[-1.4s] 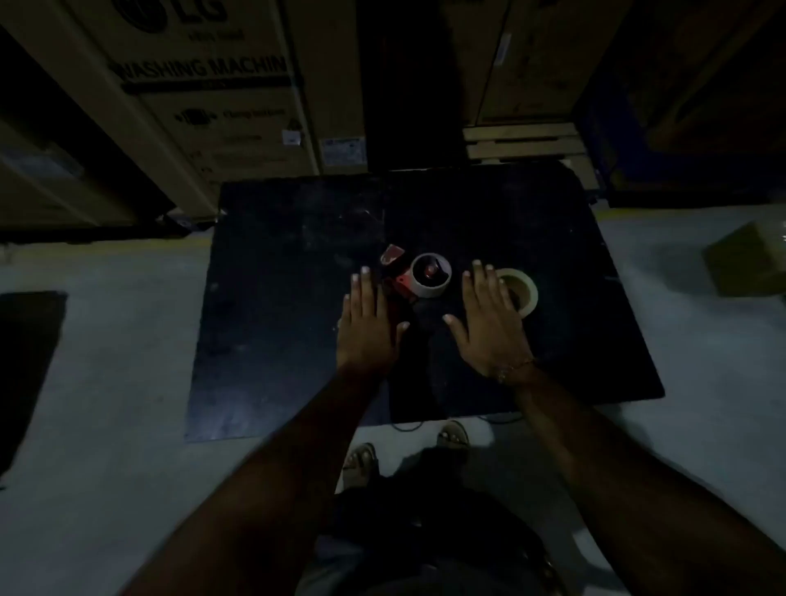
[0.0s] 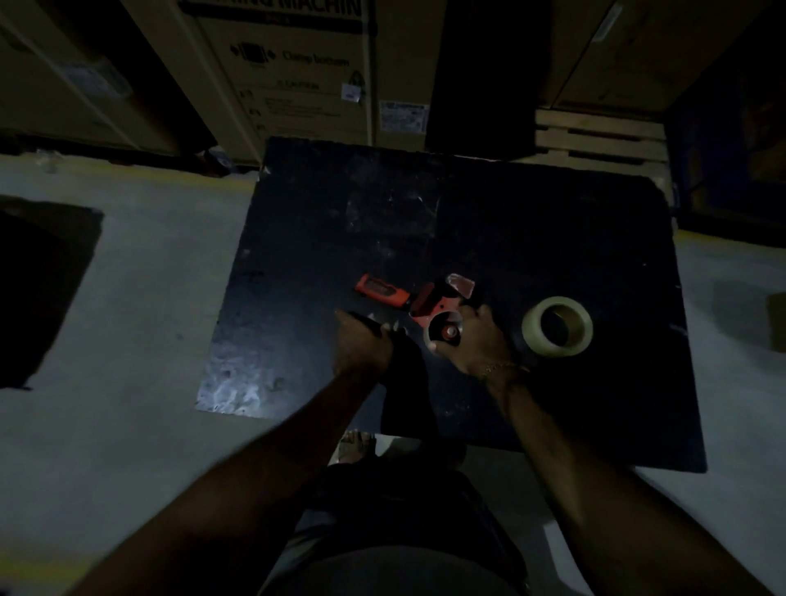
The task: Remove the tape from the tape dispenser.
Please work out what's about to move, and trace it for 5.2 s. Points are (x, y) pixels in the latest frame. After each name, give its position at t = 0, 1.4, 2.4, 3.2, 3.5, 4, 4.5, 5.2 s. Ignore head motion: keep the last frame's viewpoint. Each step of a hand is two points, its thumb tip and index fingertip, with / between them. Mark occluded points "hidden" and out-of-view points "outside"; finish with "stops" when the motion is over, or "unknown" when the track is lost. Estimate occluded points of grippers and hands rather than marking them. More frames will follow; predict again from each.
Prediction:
red tape dispenser: (430, 304) (425, 318) (427, 317) (428, 319) (427, 320) (427, 321) (428, 323) (420, 324)
empty cardboard tape core: (446, 329) (437, 351) (438, 349) (437, 354) (436, 353) (434, 354) (439, 357) (365, 354)
left hand: (385, 328)/(350, 318) (422, 345)/(416, 349) (429, 349)/(413, 333) (422, 348)/(412, 332) (421, 351)/(410, 341) (419, 355)/(410, 342) (438, 355)/(421, 349) (350, 344)/(342, 351)
right hand: (425, 349)/(458, 313) (436, 368)/(442, 343) (451, 367)/(450, 350) (444, 371)/(446, 351) (442, 371)/(446, 354) (435, 372)/(443, 350) (449, 362)/(452, 351) (399, 345)/(397, 340)

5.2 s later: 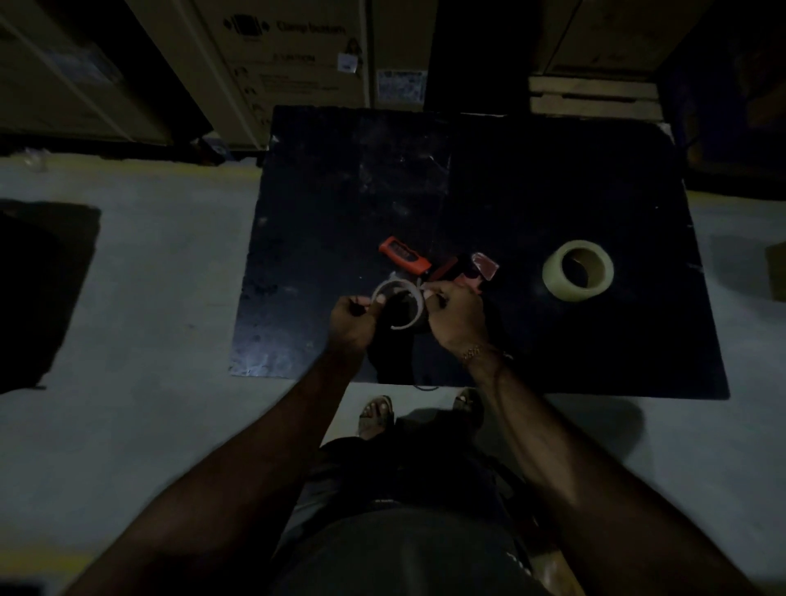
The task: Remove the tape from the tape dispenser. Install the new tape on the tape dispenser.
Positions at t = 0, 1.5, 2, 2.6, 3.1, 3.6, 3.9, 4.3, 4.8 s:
red tape dispenser: (450, 272) (484, 270) (537, 308) stops
empty cardboard tape core: (398, 304) (358, 306) stops
roll of clear yellowish tape: (578, 270) (582, 268) (578, 256) (589, 234) (621, 216) (636, 197) (633, 200) (634, 196) (630, 209)
left hand: (380, 298)/(371, 307) (438, 262)/(436, 259) (548, 262)/(557, 229) (563, 248)/(566, 243) (592, 194)/(573, 225) (611, 194)/(639, 186) (620, 176)/(628, 186) (622, 176)/(638, 181) (639, 182)/(635, 188)
right hand: (430, 293)/(427, 290) (592, 283)/(583, 270) (629, 248)/(611, 248) (651, 210)/(617, 199) (682, 184)/(657, 186) (717, 153)/(673, 159) (719, 157)/(666, 163) (731, 150)/(677, 157) (698, 169)/(705, 155)

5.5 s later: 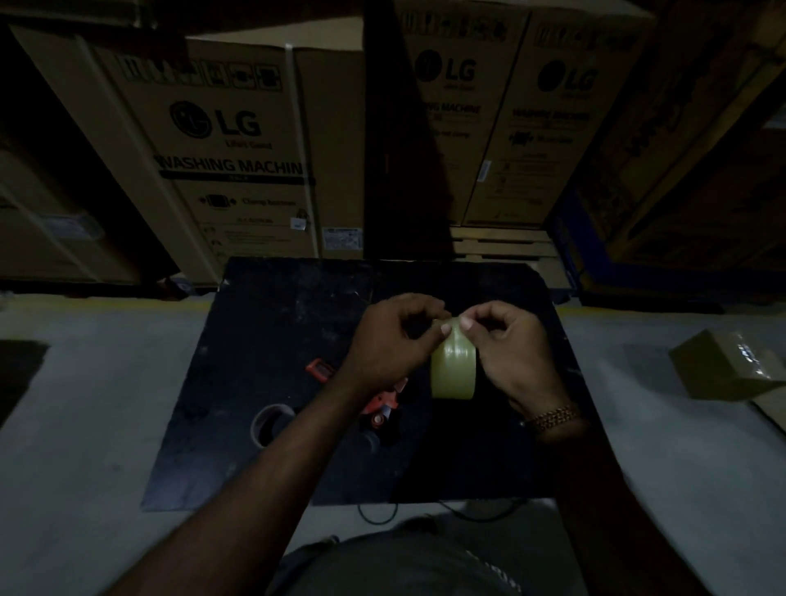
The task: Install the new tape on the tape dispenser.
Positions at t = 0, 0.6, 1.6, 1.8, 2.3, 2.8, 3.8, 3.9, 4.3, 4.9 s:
roll of clear yellowish tape: (453, 359) (452, 351) (452, 336) (456, 338) (459, 320) (452, 335) (379, 416) stops
left hand: (444, 325)/(445, 313) (431, 300)/(431, 306) (409, 274)/(414, 276) (418, 262)/(420, 266) (426, 264)/(428, 271) (417, 321)/(435, 306) (353, 414)/(362, 408) (349, 420)/(360, 413) (353, 417)/(360, 409) (350, 419)/(356, 415)
right hand: (461, 316)/(459, 319) (440, 318)/(484, 295) (439, 306)/(465, 282) (448, 300)/(464, 283) (441, 329)/(461, 290) (439, 325)/(461, 287) (390, 413)/(408, 399) (384, 419)/(403, 407) (386, 423)/(400, 413) (388, 427)/(403, 416)

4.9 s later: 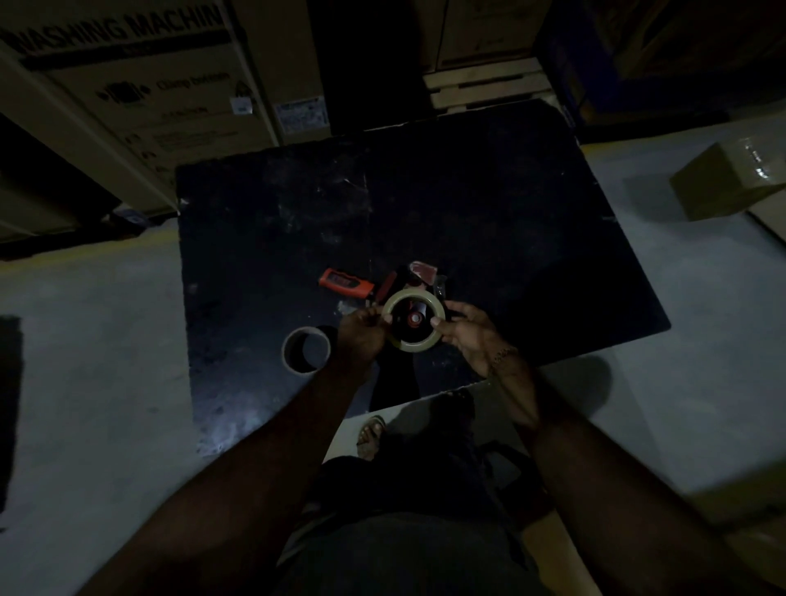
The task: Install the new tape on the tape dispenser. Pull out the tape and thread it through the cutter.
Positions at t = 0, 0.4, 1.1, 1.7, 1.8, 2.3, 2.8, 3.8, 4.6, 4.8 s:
red tape dispenser: (388, 288) (388, 288) (388, 288) (393, 288) (394, 287) (391, 310) (410, 262) (408, 267) stops
roll of clear yellowish tape: (414, 320) (412, 318) (415, 320) (416, 321) (416, 322) (433, 328) (466, 275) (474, 262) (464, 256) (466, 257)
left hand: (384, 325)/(389, 319) (393, 312)/(391, 318) (390, 326)/(396, 321) (402, 309)/(365, 291) (408, 318)/(374, 276) (420, 325)/(402, 323) (453, 270)/(403, 260) (460, 261)/(408, 266) (456, 264)/(392, 264) (458, 267)/(396, 266)
right hand: (428, 323)/(439, 309) (436, 297)/(437, 304) (431, 319)/(452, 317) (425, 323)/(445, 320) (427, 321)/(445, 320) (452, 307)/(457, 310) (466, 226)/(476, 219) (512, 191)/(513, 199) (514, 216)/(505, 210) (517, 216)/(507, 208)

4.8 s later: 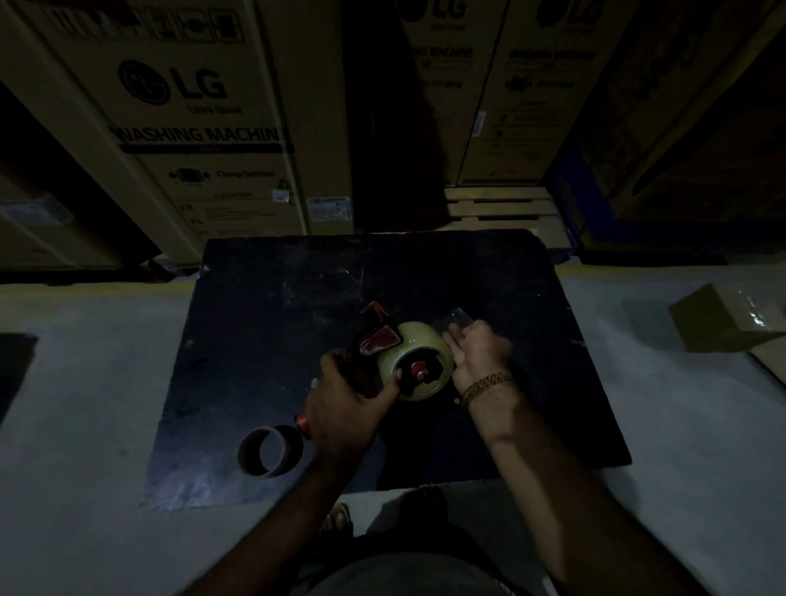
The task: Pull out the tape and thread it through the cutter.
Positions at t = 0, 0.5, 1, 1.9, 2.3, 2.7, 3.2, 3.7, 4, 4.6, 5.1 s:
red tape dispenser: (367, 364) (372, 368) (353, 360) (355, 372) (351, 368) (348, 367) (346, 367) (342, 365) (345, 367) (351, 374) (357, 380)
roll of clear yellowish tape: (415, 361) (423, 367) (401, 349) (403, 369) (403, 368) (402, 370) (399, 370) (393, 366) (394, 367) (402, 378) (406, 388)
left hand: (401, 371)/(351, 360) (406, 367)/(362, 370) (380, 353)/(363, 379) (372, 371)/(387, 370) (371, 369)/(385, 368) (372, 371)/(382, 369) (373, 372)/(381, 372) (368, 369)/(365, 372) (377, 385)/(376, 365) (377, 377)/(377, 373) (386, 392)/(380, 388)
right hand: (468, 333)/(459, 324) (475, 323)/(468, 315) (479, 319)/(466, 306) (441, 298)/(432, 297) (439, 292)/(431, 299) (441, 291)/(433, 300) (427, 317)/(430, 265) (401, 337)/(417, 333) (399, 330)/(404, 331) (400, 341)/(392, 338) (402, 355)/(408, 336)

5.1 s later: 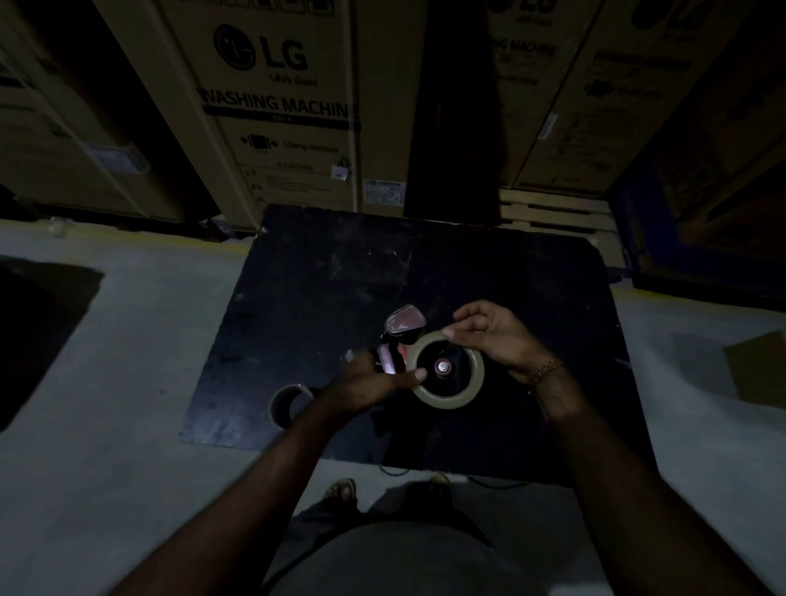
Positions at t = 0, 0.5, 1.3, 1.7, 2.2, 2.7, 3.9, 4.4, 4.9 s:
red tape dispenser: (397, 354) (399, 354) (412, 347) (407, 341) (414, 346) (424, 351) (420, 377) (416, 377) (425, 371)
roll of clear yellowish tape: (445, 370) (448, 368) (455, 372) (454, 369) (462, 370) (475, 377) (463, 418) (456, 418) (449, 417)
left hand: (424, 369)/(417, 366) (428, 376)/(416, 366) (405, 309)/(403, 336) (385, 323)/(379, 335) (391, 330)/(387, 342) (399, 332)/(395, 348) (399, 356)/(391, 367) (394, 353)/(384, 365) (404, 354)/(389, 353)
right hand: (446, 336)/(454, 320) (447, 338)/(451, 325) (458, 344)/(461, 332) (452, 343)/(460, 326) (461, 344)/(461, 337) (462, 349)/(479, 338) (481, 364)/(479, 368) (466, 367)/(465, 372) (450, 381)/(444, 381)

